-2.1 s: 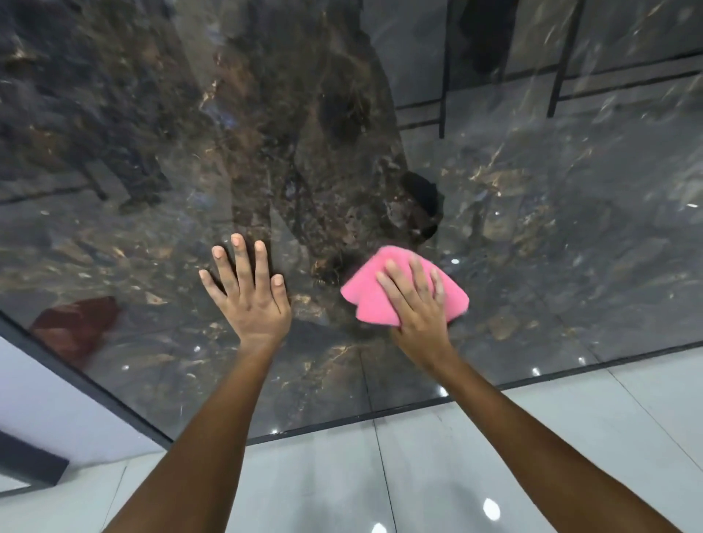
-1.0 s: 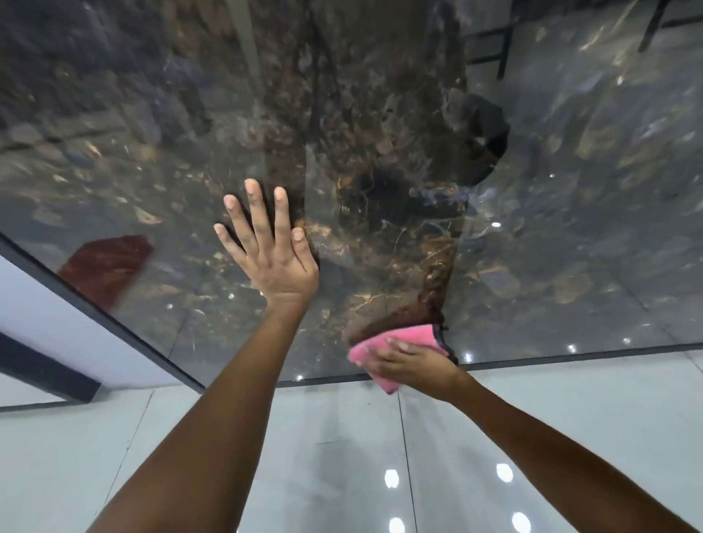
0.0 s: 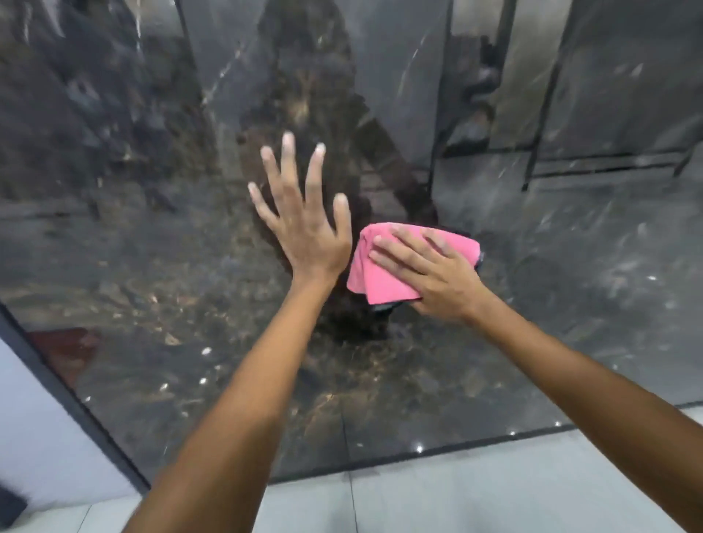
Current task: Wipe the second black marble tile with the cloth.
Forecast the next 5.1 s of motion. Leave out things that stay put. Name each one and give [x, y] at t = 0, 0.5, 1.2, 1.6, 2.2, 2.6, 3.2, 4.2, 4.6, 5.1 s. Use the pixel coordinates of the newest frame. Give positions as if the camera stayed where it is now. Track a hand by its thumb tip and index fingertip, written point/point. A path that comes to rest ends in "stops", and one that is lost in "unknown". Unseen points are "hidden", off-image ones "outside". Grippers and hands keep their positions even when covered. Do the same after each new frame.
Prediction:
pink cleaning cloth: [409, 260] [505, 178] [522, 55] [575, 109] [463, 272] [526, 260] [448, 326] [453, 377] [469, 402] [439, 438]
left hand: [335, 190]/[310, 142] [342, 162]/[313, 116] [383, 99]/[339, 62] [388, 119]/[348, 76] [376, 185]/[359, 141] [377, 197]/[360, 157] [373, 286]/[365, 254] [368, 357]/[367, 332] [370, 369]/[361, 346] [370, 377]/[362, 356]
right hand: [420, 266]/[395, 222] [492, 217]/[521, 143] [515, 126]/[483, 60] [545, 172]/[545, 108] [485, 289]/[438, 278] [508, 299]/[492, 261] [467, 328]/[429, 330] [451, 392]/[421, 373] [474, 403]/[443, 399] [445, 444]/[415, 447]

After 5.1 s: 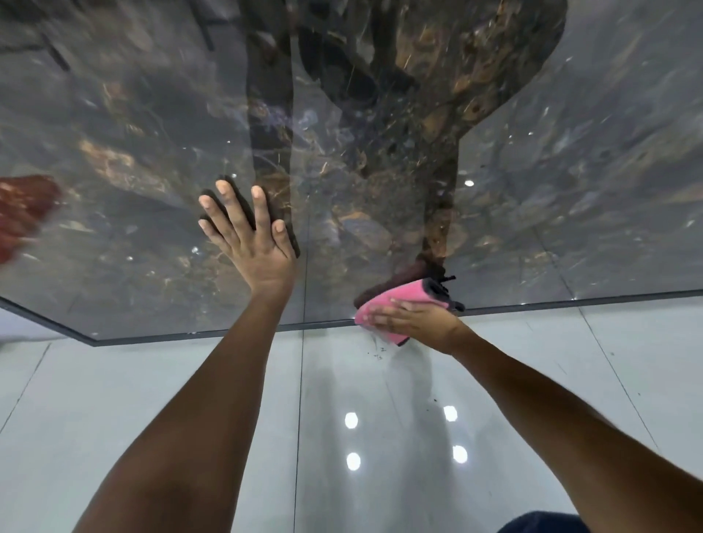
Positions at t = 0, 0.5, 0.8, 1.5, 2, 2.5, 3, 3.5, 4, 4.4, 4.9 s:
pink cleaning cloth: [401, 307] [570, 19] outside hidden hidden hidden hidden outside outside [686, 177] [584, 185]
left hand: [271, 219]/[244, 183] [315, 64]/outside unknown
right hand: [408, 313]/[368, 314] [533, 48]/outside outside unknown

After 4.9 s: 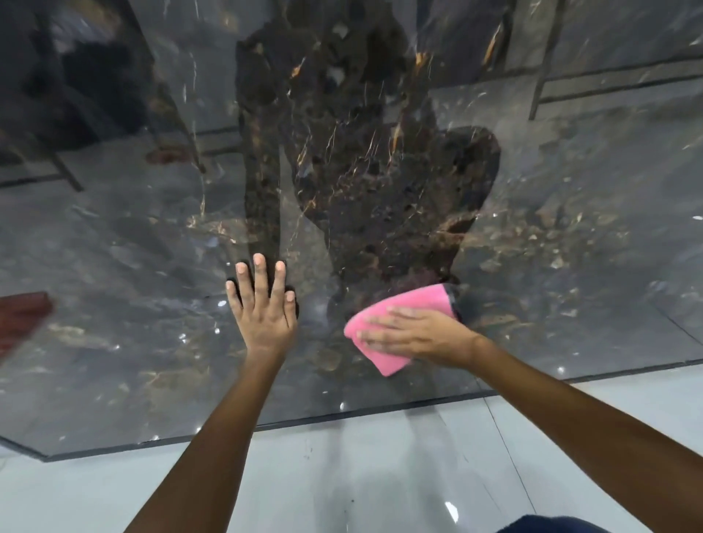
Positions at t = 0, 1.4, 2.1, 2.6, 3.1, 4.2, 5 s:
pink cleaning cloth: [400, 324] [350, 394] [445, 379] [510, 219] [590, 65] outside [591, 220]
left hand: [284, 287]/[270, 256] [301, 331]/[289, 308] [311, 332]/[289, 308] [408, 145]/[370, 97] outside [504, 39]/outside [462, 156]/[444, 104]
right hand: [401, 313]/[360, 310] [351, 404]/[321, 403] [454, 378]/[416, 393] [500, 236]/[472, 197] [590, 111]/[543, 40] outside [608, 198]/[571, 185]

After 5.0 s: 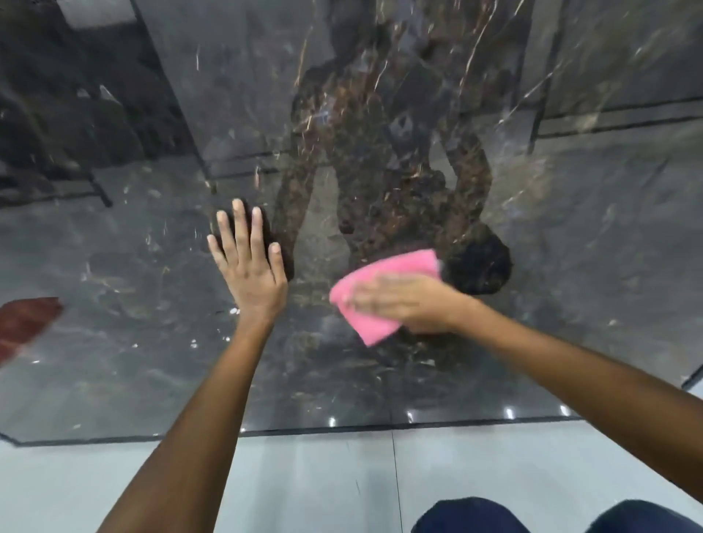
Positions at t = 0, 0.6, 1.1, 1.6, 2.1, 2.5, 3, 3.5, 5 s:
pink cleaning cloth: [384, 292] [362, 300] [423, 322] [347, 390] [399, 377] [413, 213] [596, 38] [500, 34] [492, 349]
left hand: [271, 241]/[247, 207] [271, 275]/[258, 243] [279, 301]/[261, 275] [291, 333]/[281, 309] [290, 332]/[280, 309] [306, 206]/[285, 179] [322, 103]/[289, 53] [322, 114]/[291, 64] [406, 300]/[388, 276]
right hand: [404, 275]/[365, 265] [358, 323]/[329, 311] [422, 335]/[393, 313] [357, 394]/[326, 393] [404, 376]/[371, 378] [405, 241]/[391, 192] [511, 109]/outside [484, 86]/outside [503, 370]/[484, 344]

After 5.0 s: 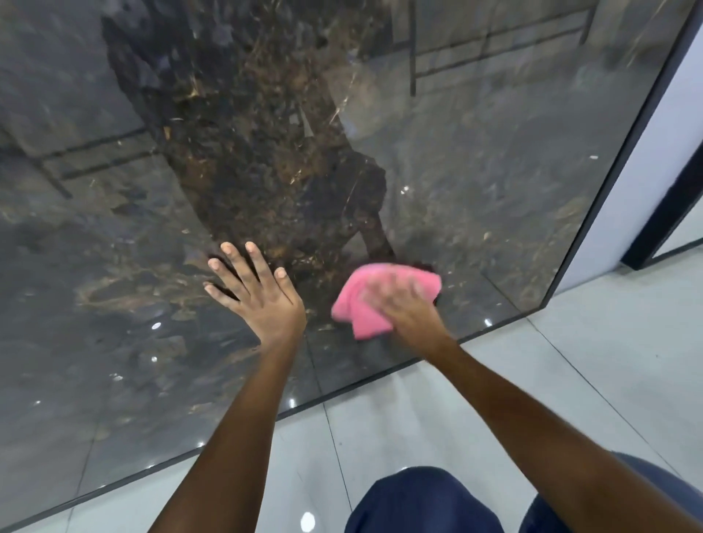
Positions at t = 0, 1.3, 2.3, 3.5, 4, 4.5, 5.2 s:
pink cleaning cloth: [383, 296] [438, 332] [517, 83] outside outside [493, 64] outside
left hand: [267, 269]/[230, 246] [281, 278]/[250, 253] [275, 87]/[241, 20] outside outside outside [365, 113]/[344, 51]
right hand: [401, 313]/[372, 293] [436, 331]/[431, 329] [489, 103]/[573, 39] outside outside [500, 99]/[435, 61] outside

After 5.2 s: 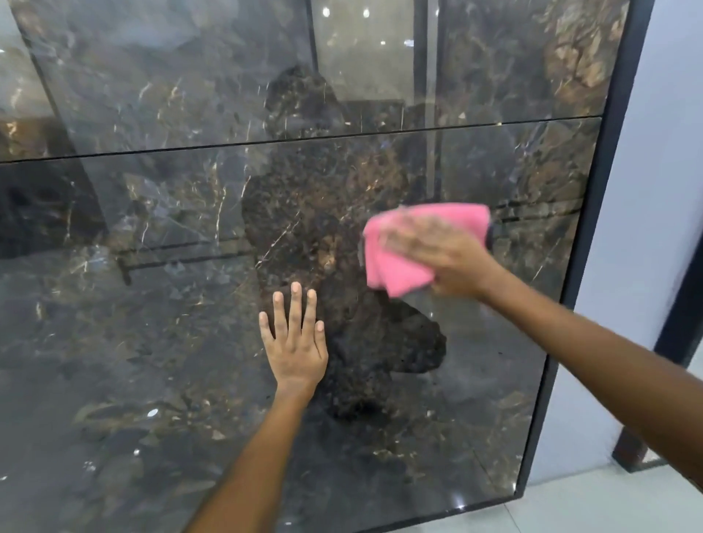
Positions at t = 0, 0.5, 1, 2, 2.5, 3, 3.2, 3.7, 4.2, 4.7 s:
pink cleaning cloth: [423, 243] [447, 234] [434, 301] [416, 394] [374, 505] [439, 497] [369, 518] [404, 434] [416, 317] [453, 228]
left hand: [313, 318]/[300, 286] [316, 331]/[301, 301] [327, 385]/[315, 358] [333, 427]/[325, 404] [338, 429]/[323, 406] [334, 434]/[325, 409] [334, 434]/[325, 409] [345, 435]/[331, 406] [367, 260]/[354, 226] [357, 211]/[333, 170]
right hand: [426, 251]/[401, 215] [417, 251]/[429, 206] [432, 321]/[419, 289] [415, 407]/[410, 387] [378, 493]/[367, 498] [428, 494]/[445, 505] [377, 508]/[380, 507] [395, 434]/[428, 435] [402, 336]/[424, 283] [440, 263]/[446, 197]

